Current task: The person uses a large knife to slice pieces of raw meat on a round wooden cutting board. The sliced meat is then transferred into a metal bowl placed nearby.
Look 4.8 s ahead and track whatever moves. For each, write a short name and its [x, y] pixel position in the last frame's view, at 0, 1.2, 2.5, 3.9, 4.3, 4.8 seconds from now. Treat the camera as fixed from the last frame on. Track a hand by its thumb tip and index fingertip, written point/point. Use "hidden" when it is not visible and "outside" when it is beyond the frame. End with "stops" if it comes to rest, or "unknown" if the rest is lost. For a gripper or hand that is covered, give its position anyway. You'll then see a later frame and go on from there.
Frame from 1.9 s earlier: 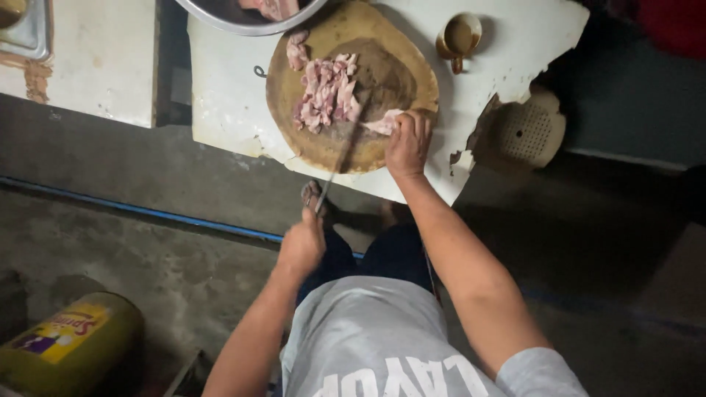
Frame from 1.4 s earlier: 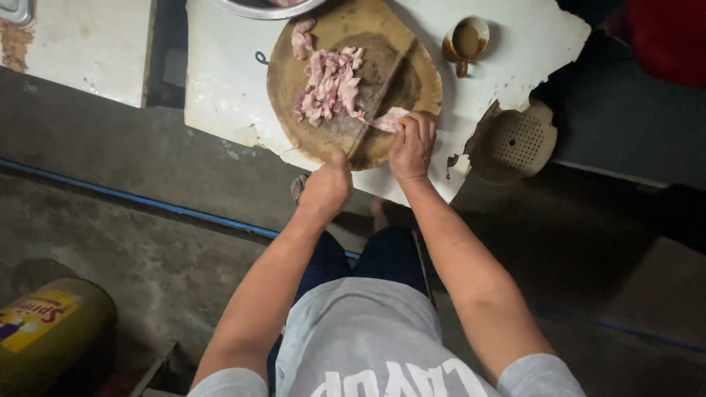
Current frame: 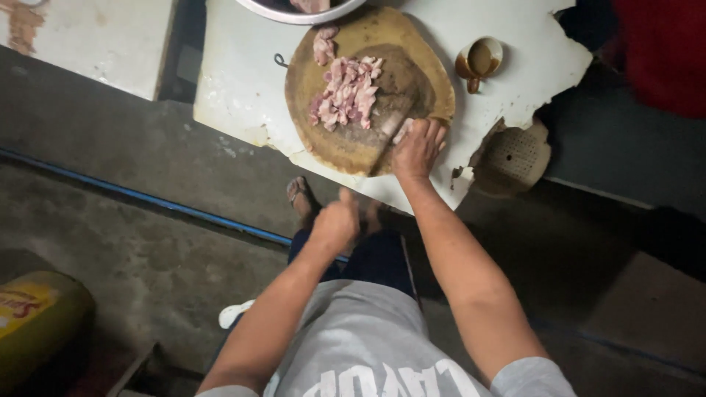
large long-bladed knife: [384, 143] [377, 177] [372, 120] [378, 137] [376, 145] [371, 127]
small pale strip of raw meat: [404, 130] [393, 152] [376, 142] [365, 149] [376, 152] [381, 150]
left hand: [355, 205]/[347, 201] [347, 240]/[338, 241] [336, 184]/[331, 178] [327, 204]/[326, 195] [322, 214]/[321, 200] [333, 194]/[326, 183]
right hand: [407, 129]/[414, 130] [415, 130]/[412, 130] [391, 143]/[393, 140] [376, 149]/[375, 147] [379, 152]/[377, 148] [392, 154]/[387, 148]

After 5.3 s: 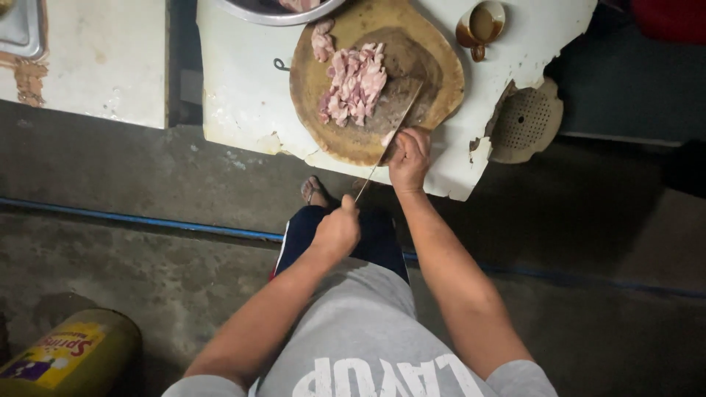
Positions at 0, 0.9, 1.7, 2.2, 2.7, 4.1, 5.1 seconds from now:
large long-bladed knife: [388, 143] hidden [291, 74] [313, 58] [373, 114] [331, 126] [320, 67]
pile of sliced raw meat: [353, 85] [353, 85] [353, 85] [353, 85] [385, 108] [395, 101] [367, 2]
left hand: [355, 212]/[347, 205] [320, 214]/[315, 209] [253, 138]/[251, 129] [260, 123]/[258, 122] [334, 174]/[332, 170] [303, 151]/[295, 151] [304, 125]/[301, 127]
right hand: [401, 136]/[397, 136] [402, 136]/[400, 132] [380, 100]/[383, 94] [380, 84]/[401, 75] [394, 81]/[412, 67] [417, 94]/[411, 79] outside

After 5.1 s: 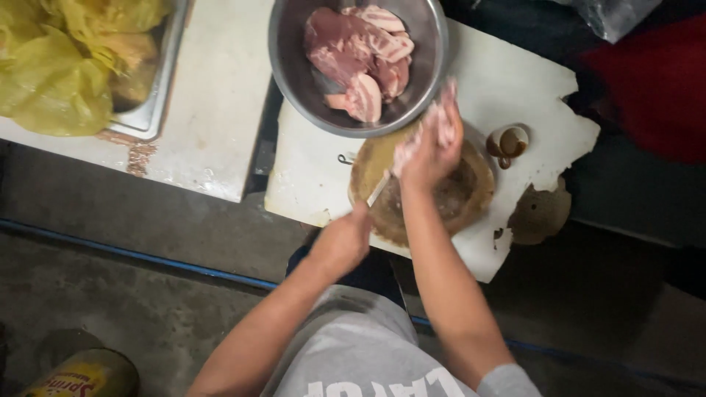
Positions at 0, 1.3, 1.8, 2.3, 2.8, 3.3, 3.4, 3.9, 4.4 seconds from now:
large long-bladed knife: [385, 180] [312, 175] [236, 160] [280, 111] [347, 192] [399, 217] [397, 219] [390, 202] [370, 218]
pile of sliced raw meat: [425, 135] [323, 84] stops
slab of pork belly with skin: [364, 98] [364, 98] [362, 98] [392, 83] [440, 205] [419, 213] [415, 213] [411, 214] [409, 206]
left hand: [368, 223]/[364, 223] [313, 261]/[310, 262] [239, 245]/[237, 251] [256, 192]/[249, 199] [336, 213]/[330, 210] [374, 263]/[367, 258] [375, 262]/[369, 259] [363, 257]/[358, 254] [337, 278]/[331, 278]
right hand: [431, 109]/[445, 95] [383, 120]/[383, 111] [360, 113]/[370, 95] [390, 81]/[400, 69] [445, 196]/[451, 187] [426, 219]/[437, 207] [412, 224]/[426, 204] [409, 229]/[427, 216] [409, 223]/[408, 191]

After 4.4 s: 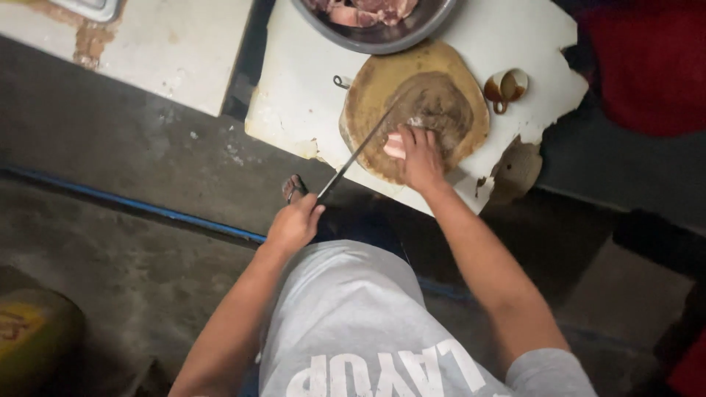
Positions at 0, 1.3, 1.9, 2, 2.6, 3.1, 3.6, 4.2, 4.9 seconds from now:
large long-bladed knife: [361, 148] [402, 141] [397, 165] [397, 175] [401, 140] [408, 166] [412, 136] [416, 234] [404, 172]
slab of pork belly with skin: [398, 143] [413, 148] [410, 148] [411, 147] [414, 143] [409, 149] [408, 151] [414, 154] [432, 148]
left hand: [321, 208]/[314, 209] [383, 196]/[381, 174] [385, 225]/[382, 200] [383, 236]/[378, 209] [393, 198]/[390, 172] [407, 225]/[395, 203] [412, 202]/[401, 178] [399, 289]/[395, 263] [401, 233]/[392, 212]
right hand: [396, 160]/[400, 127] [408, 140]/[433, 108] [410, 134]/[435, 106] [411, 133]/[435, 106] [414, 129]/[438, 105] [410, 131]/[443, 103] [414, 126]/[446, 100] [418, 120]/[444, 98] [456, 145]/[460, 132]

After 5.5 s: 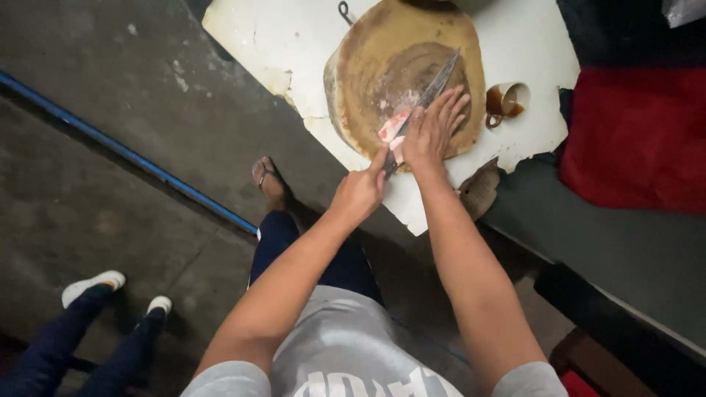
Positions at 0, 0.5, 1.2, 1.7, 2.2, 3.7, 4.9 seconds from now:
large long-bladed knife: [422, 105] [418, 123] [409, 180] [405, 213] [412, 204] [448, 171] [448, 158]
slab of pork belly with skin: [398, 129] [404, 130] [422, 153] [439, 170] [419, 157] [443, 153] [451, 153]
left hand: [383, 174]/[389, 144] [379, 193]/[382, 164] [399, 205]/[397, 176] [387, 253]/[385, 225] [389, 252]/[393, 225] [390, 237]/[407, 202] [422, 226]/[424, 191]
right hand: [419, 109]/[450, 88] [422, 104]/[456, 84] [406, 105]/[438, 73] [394, 104]/[424, 70] [405, 138]/[414, 126] [446, 157]/[451, 149] [450, 143]/[448, 138]

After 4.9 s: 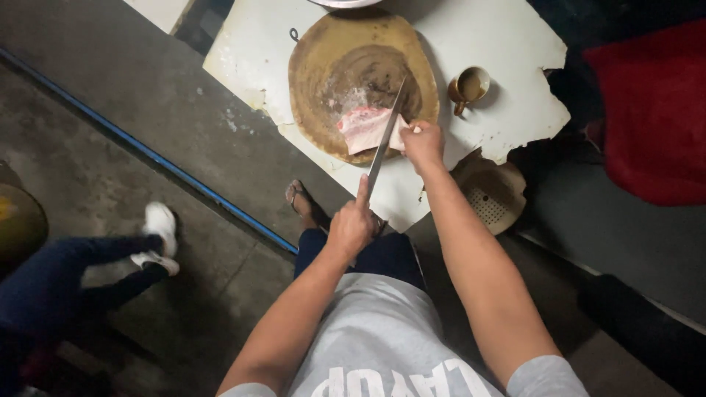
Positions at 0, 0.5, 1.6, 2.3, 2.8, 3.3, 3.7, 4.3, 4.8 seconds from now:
large long-bladed knife: [385, 140] hidden [344, 131] [353, 111] [328, 83] [311, 67] [298, 99] [342, 111] [332, 95]
slab of pork belly with skin: [370, 129] [367, 127] [361, 129] [347, 96] [328, 63] stops
fatty strip of pork belly: hidden hidden [414, 132] [415, 110] [372, 111] [365, 108] [349, 125] [352, 116] [339, 110]
left hand: [369, 208]/[367, 174] [370, 209]/[369, 173] [326, 204]/[330, 164] [290, 173]/[312, 141] [270, 130]/[271, 124] [262, 118]/[257, 120] [266, 150]/[261, 152] [274, 161]/[280, 152] [282, 148]/[286, 139]
right hand: [404, 132]/[405, 129] [409, 121]/[410, 121] [430, 127]/[429, 124] [422, 99]/[423, 99] [392, 128]/[400, 111] [366, 129]/[376, 119] [363, 131]/[371, 120] [329, 121]/[335, 124] [332, 116]/[334, 119]

